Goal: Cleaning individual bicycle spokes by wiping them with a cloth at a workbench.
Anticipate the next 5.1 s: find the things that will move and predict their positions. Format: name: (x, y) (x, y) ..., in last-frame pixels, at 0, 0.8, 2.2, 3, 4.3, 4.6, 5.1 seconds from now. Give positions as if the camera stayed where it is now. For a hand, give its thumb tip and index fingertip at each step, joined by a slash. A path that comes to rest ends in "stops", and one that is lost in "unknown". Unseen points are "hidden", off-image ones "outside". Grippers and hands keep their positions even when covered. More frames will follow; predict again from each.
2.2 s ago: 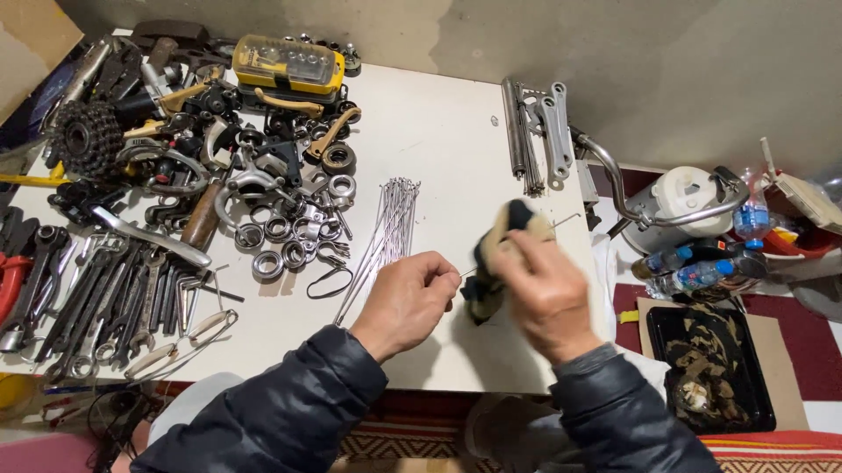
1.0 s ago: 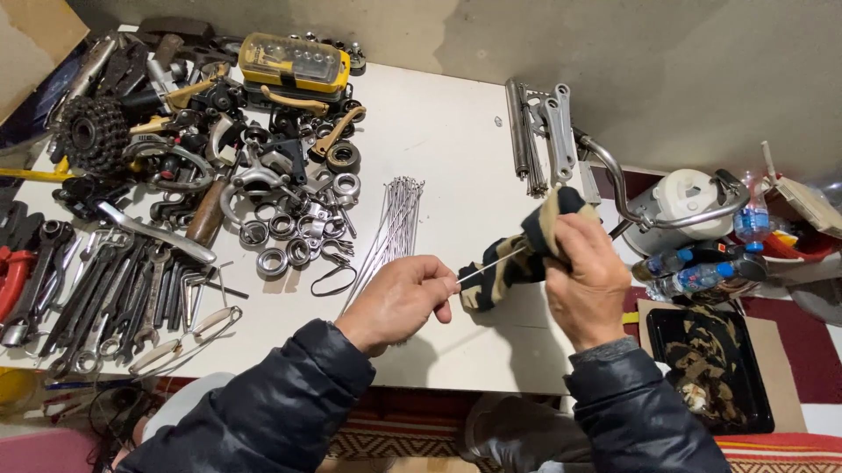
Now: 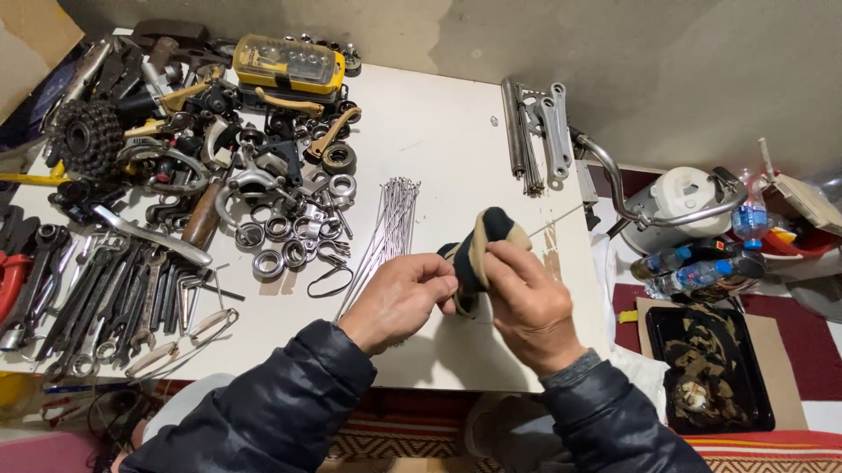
silver bicycle spoke: (505, 250) (502, 253) (503, 252) (511, 245) (517, 242) (522, 256) (519, 245)
black and tan striped cloth: (484, 252) (489, 253) (492, 251) (491, 271) (486, 283) (545, 257) (500, 273)
left hand: (452, 278)/(461, 291) (451, 283)/(459, 296) (452, 283)/(464, 295) (468, 279)/(478, 286) (466, 279)/(470, 274) (471, 283)/(480, 288) (462, 282)/(463, 278)
right hand: (491, 273)/(476, 266) (509, 265)/(491, 256) (511, 261)/(491, 253) (507, 246)/(507, 232) (501, 255)/(493, 246) (583, 223)/(578, 209) (512, 249)/(514, 229)

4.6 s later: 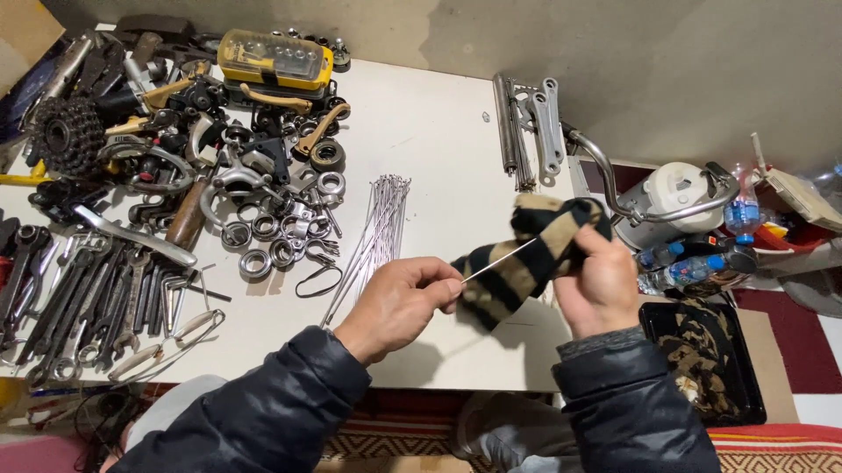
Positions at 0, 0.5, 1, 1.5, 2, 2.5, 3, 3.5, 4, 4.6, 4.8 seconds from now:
silver bicycle spoke: (509, 254) (506, 243) (526, 265) (495, 230) (495, 236) (465, 222) (498, 228) (488, 226) (470, 222) (471, 241) (472, 236)
black and tan striped cloth: (533, 255) (487, 272) (552, 256) (473, 269) (524, 219) (467, 241) (527, 217) (495, 253) (466, 252) (489, 245) (460, 272)
left hand: (457, 282)/(467, 287) (449, 280)/(450, 276) (471, 300)/(479, 301) (459, 279)/(460, 275) (452, 282)/(454, 286) (437, 262)/(441, 266) (459, 275)/(464, 272) (450, 267)/(458, 266) (439, 268)/(442, 276) (434, 278)/(439, 280) (435, 272)/(441, 271)
right hand: (571, 220)/(565, 205) (499, 246)/(501, 227) (583, 216)/(582, 202) (493, 229)/(491, 217) (556, 180)/(537, 171) (483, 212)/(477, 196) (537, 179)/(537, 166) (523, 187)/(516, 175) (482, 210)/(479, 208) (506, 217)/(490, 203) (485, 226)/(479, 225)

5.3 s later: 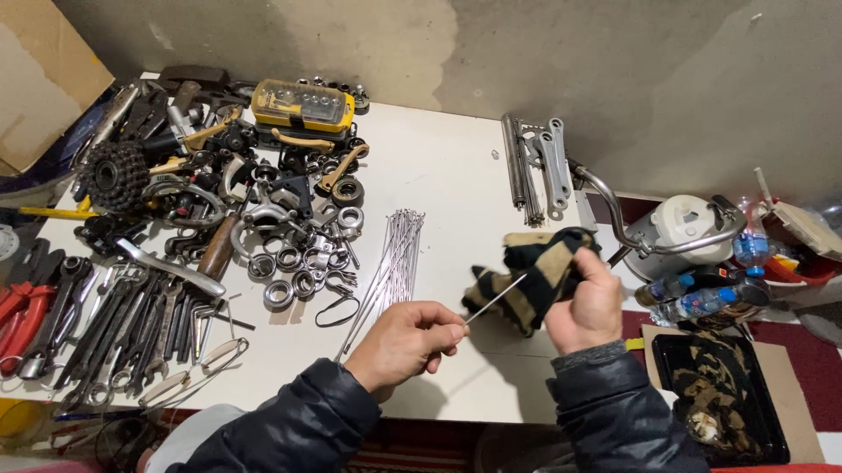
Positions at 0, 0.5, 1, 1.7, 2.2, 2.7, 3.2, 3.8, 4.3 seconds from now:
silver bicycle spoke: (507, 289) (506, 286) (506, 291) (501, 290) (492, 302) (494, 288) (505, 306) (483, 280) (510, 297)
black and tan striped cloth: (534, 277) (522, 289) (530, 289) (515, 293) (503, 298) (500, 301) (530, 291) (481, 312) (531, 291)
left hand: (464, 334)/(466, 337) (463, 327)/(465, 337) (458, 327)/(458, 340) (466, 336)/(455, 342) (467, 341)/(472, 345) (470, 330)/(463, 333) (477, 352)/(471, 351) (470, 316)/(470, 324) (475, 344)/(467, 347)
right hand: (574, 238)/(549, 235) (561, 246)/(546, 242) (575, 249)/(558, 238) (549, 254)/(523, 247) (529, 260)/(513, 257) (521, 266)/(504, 259) (576, 242)/(573, 239) (492, 283)/(491, 288) (567, 246)/(552, 245)

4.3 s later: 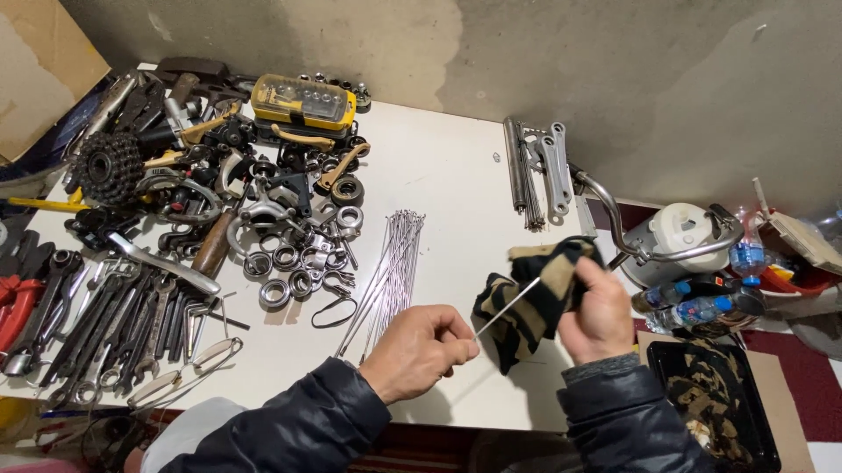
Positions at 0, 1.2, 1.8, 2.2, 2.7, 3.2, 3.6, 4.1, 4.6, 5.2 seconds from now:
silver bicycle spoke: (513, 302) (497, 285) (511, 279) (519, 285) (521, 285) (511, 289) (514, 297) (501, 293) (524, 312) (507, 292)
black and tan striped cloth: (534, 297) (500, 357) (492, 301) (531, 290) (529, 291) (513, 297) (523, 292) (506, 301) (545, 289) (508, 299)
left hand: (476, 350)/(469, 353) (446, 292)/(447, 291) (466, 309)/(481, 309) (470, 324)/(471, 321) (464, 322)/(467, 318) (466, 334)/(463, 326) (474, 340)/(479, 346) (463, 342)/(451, 336) (478, 356)/(487, 363) (476, 346)/(473, 347)
right hand: (572, 252)/(556, 250) (527, 289)/(518, 283) (522, 279)/(510, 272) (550, 259)/(546, 249) (578, 247)/(572, 233) (542, 272)/(536, 265) (562, 256)/(570, 255) (527, 272)/(529, 276) (591, 246)/(581, 242) (533, 267)/(536, 267)

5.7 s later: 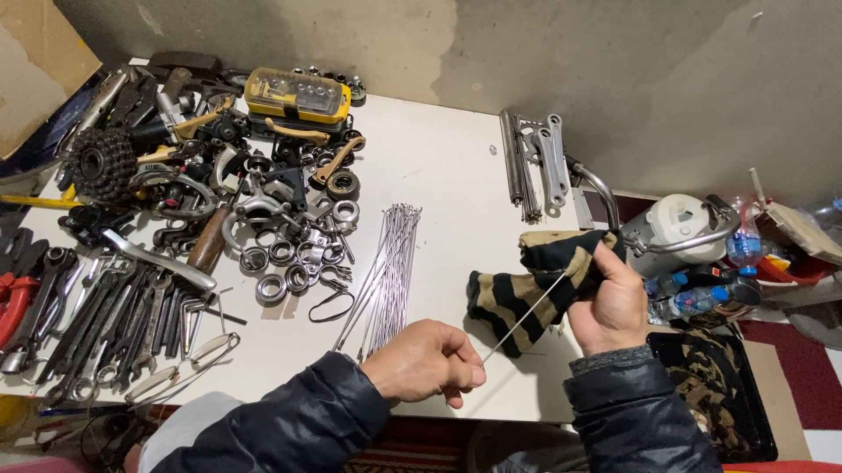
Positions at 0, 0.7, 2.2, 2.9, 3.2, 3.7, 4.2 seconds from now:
silver bicycle spoke: (526, 314) (529, 313) (491, 289) (511, 302) (492, 272) (517, 308) (491, 296)
black and tan striped cloth: (542, 285) (543, 286) (487, 304) (528, 292) (481, 316) (540, 287) (488, 309)
left hand: (484, 380)/(476, 378) (486, 373)/(484, 375) (473, 336)/(456, 334) (481, 353)/(471, 357) (469, 337)/(458, 329) (474, 357)/(475, 360) (470, 348)/(460, 344)
right hand: (583, 237)/(561, 231) (589, 237)/(574, 228) (498, 282)/(496, 292) (552, 259)/(557, 262) (477, 291)/(478, 288) (584, 243)/(579, 250) (498, 286)/(494, 289)

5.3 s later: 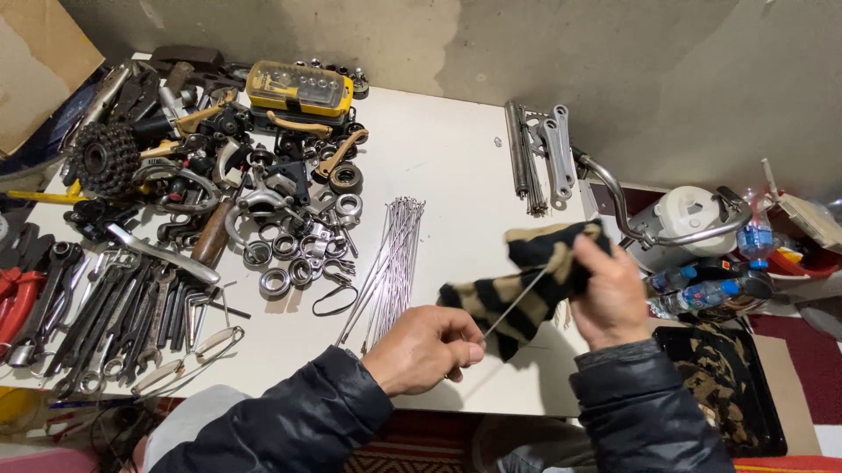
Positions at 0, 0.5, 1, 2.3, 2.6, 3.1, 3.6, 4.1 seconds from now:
silver bicycle spoke: (518, 298) (501, 284) (520, 293) (519, 306) (502, 294) (531, 313) (537, 309) (538, 311)
black and tan striped cloth: (529, 282) (499, 292) (527, 277) (537, 279) (508, 287) (535, 279) (547, 267) (551, 267)
left hand: (482, 355)/(481, 352) (477, 334)/(478, 331) (482, 345)/(483, 350) (482, 363)/(485, 365) (482, 353)/(467, 348) (487, 381)/(498, 383) (495, 383)/(490, 376) (498, 385)/(483, 378)
right hand: (574, 233)/(572, 233) (519, 268)/(515, 261) (580, 229)/(574, 232) (582, 236)/(578, 235) (536, 247)/(525, 250) (586, 230)/(566, 226) (606, 225)/(589, 211) (609, 228)/(595, 212)

